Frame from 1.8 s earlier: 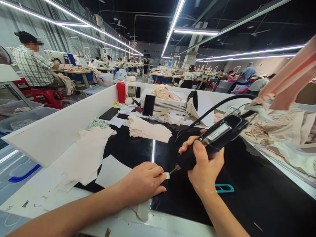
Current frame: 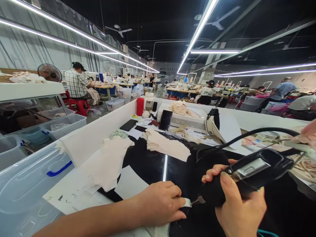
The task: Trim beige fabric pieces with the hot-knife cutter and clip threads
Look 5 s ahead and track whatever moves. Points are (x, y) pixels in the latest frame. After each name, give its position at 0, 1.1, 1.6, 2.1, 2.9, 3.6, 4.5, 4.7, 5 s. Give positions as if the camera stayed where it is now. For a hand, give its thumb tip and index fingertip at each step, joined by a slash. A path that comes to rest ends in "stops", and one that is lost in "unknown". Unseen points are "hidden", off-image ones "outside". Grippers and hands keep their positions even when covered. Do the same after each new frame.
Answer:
black hot-knife cutter: (247, 176) (262, 183) (249, 174) (240, 172) (259, 180) (262, 183) (288, 210) (289, 214) (288, 219)
off-white fabric piece: (146, 196) (148, 196) (148, 196) (148, 196) (149, 197) (149, 197) (152, 194) (152, 196) (153, 197)
left hand: (188, 222)/(182, 205) (182, 218)/(180, 210) (182, 219)/(181, 210) (182, 220)/(181, 210) (179, 216)/(181, 212) (178, 214)/(179, 213) (163, 210)/(176, 216) (165, 212)/(175, 219) outside/(181, 221)
right hand: (219, 170)/(232, 164) (229, 175)/(245, 168) (218, 168)/(230, 163) (215, 167)/(227, 161) (226, 174)/(236, 166) (230, 177)/(241, 169) (237, 196)/(257, 190) (236, 200)/(259, 195) (233, 203)/(256, 197)

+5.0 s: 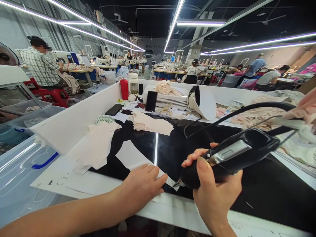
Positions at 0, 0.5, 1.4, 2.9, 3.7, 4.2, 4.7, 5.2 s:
black hot-knife cutter: (228, 155) (231, 153) (209, 142) (201, 138) (196, 137) (196, 139) (192, 135) (186, 133)
left hand: (161, 191)/(163, 179) (163, 208)/(168, 182) (161, 207)/(167, 183) (161, 208)/(167, 183) (157, 197)/(161, 178) (153, 206)/(157, 179) stops
right hand: (195, 154)/(212, 147) (198, 150)/(213, 143) (185, 142)/(198, 135) (181, 139)/(190, 132) (175, 138)/(184, 137) (174, 139)/(187, 132) (172, 136)/(182, 129) (168, 134)/(179, 126)

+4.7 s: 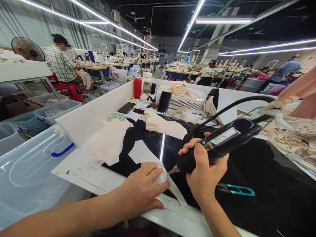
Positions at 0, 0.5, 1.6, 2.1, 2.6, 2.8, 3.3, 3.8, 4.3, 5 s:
black hot-knife cutter: (218, 144) (211, 140) (259, 161) (258, 161) (265, 161) (261, 158) (257, 159) (249, 161) (255, 166) (266, 166)
off-white fabric piece: (153, 167) (153, 167) (150, 175) (154, 175) (157, 165) (159, 164) (162, 173) (156, 174) (159, 174) (165, 175)
left hand: (163, 212)/(170, 184) (163, 212)/(170, 184) (150, 183)/(147, 184) (165, 173)/(170, 169) (164, 153)/(169, 146) (161, 153)/(169, 147) (165, 184)/(169, 182) (169, 154)/(160, 156) (171, 156)/(168, 156) (164, 172)/(173, 179)
right hand: (194, 141)/(205, 135) (189, 139)/(202, 132) (223, 157)/(232, 147) (221, 156)/(229, 146) (227, 158)/(235, 147) (227, 153)/(236, 145) (222, 153)/(231, 145) (216, 157)/(227, 148) (220, 161)/(229, 151) (228, 162)/(237, 152)

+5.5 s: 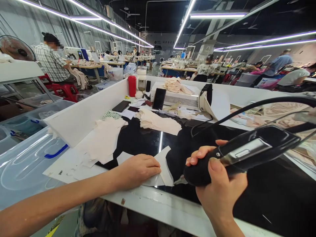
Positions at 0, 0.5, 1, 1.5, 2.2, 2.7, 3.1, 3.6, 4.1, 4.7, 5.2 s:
black hot-knife cutter: (240, 156) (242, 157) (242, 158) (242, 157) (242, 157) (231, 149) (226, 147) (216, 140) (222, 146) (217, 141) (210, 137)
off-white fabric piece: (156, 170) (153, 168) (151, 167) (151, 168) (150, 167) (150, 169) (151, 169) (151, 169) (152, 174) stops
left hand: (153, 171)/(162, 174) (161, 181)/(162, 183) (166, 186)/(170, 186) (166, 191)/(168, 183) (165, 192)/(169, 182) (164, 192)/(168, 183) (164, 195)/(168, 183) (164, 196)/(169, 183) (164, 201)/(164, 180) (161, 195)/(164, 178) (161, 199)/(163, 178)
right hand: (208, 154)/(219, 144) (207, 156)/(217, 145) (206, 156)/(216, 145) (206, 156)/(217, 145) (207, 156)/(218, 145) (203, 147)/(214, 138) (196, 146)/(208, 137) (191, 139)/(203, 132) (193, 146)/(204, 138) (190, 141)/(202, 133) (185, 137)/(198, 131)

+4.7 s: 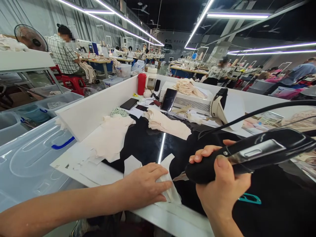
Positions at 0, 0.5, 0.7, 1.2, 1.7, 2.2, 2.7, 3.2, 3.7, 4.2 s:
black hot-knife cutter: (248, 155) (238, 150) (243, 154) (246, 158) (248, 158) (247, 158) (235, 149) (228, 145) (224, 140) (221, 137)
off-white fabric piece: (159, 179) (159, 180) (161, 185) stops
left hand: (167, 202)/(172, 184) (167, 205)/(171, 184) (171, 223)/(173, 188) (168, 175)/(171, 175) (161, 178)/(168, 176) (157, 186)/(167, 179) stops
right hand: (214, 151)/(225, 143) (207, 146)/(220, 140) (208, 150)/(221, 144) (211, 153)/(223, 146) (210, 154)/(222, 146) (209, 154)/(222, 147) (204, 146)/(215, 142) (200, 141)/(209, 139) (199, 137)/(208, 137) (198, 134)/(206, 134)

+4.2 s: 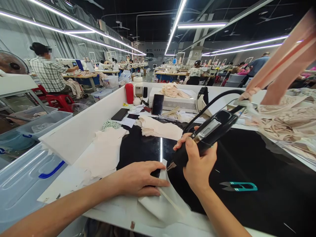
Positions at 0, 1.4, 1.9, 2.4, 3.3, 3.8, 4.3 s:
black hot-knife cutter: (205, 137) (254, 135) stops
off-white fabric piece: (162, 197) (151, 213) outside outside outside outside outside
teal thread snips: (238, 187) hidden hidden hidden (200, 213) hidden hidden
left hand: (161, 196)/(169, 186) (163, 201)/(158, 180) outside/(142, 214) outside/(152, 219) (179, 232)/(166, 221) (174, 233)/(171, 224) outside/(167, 232)

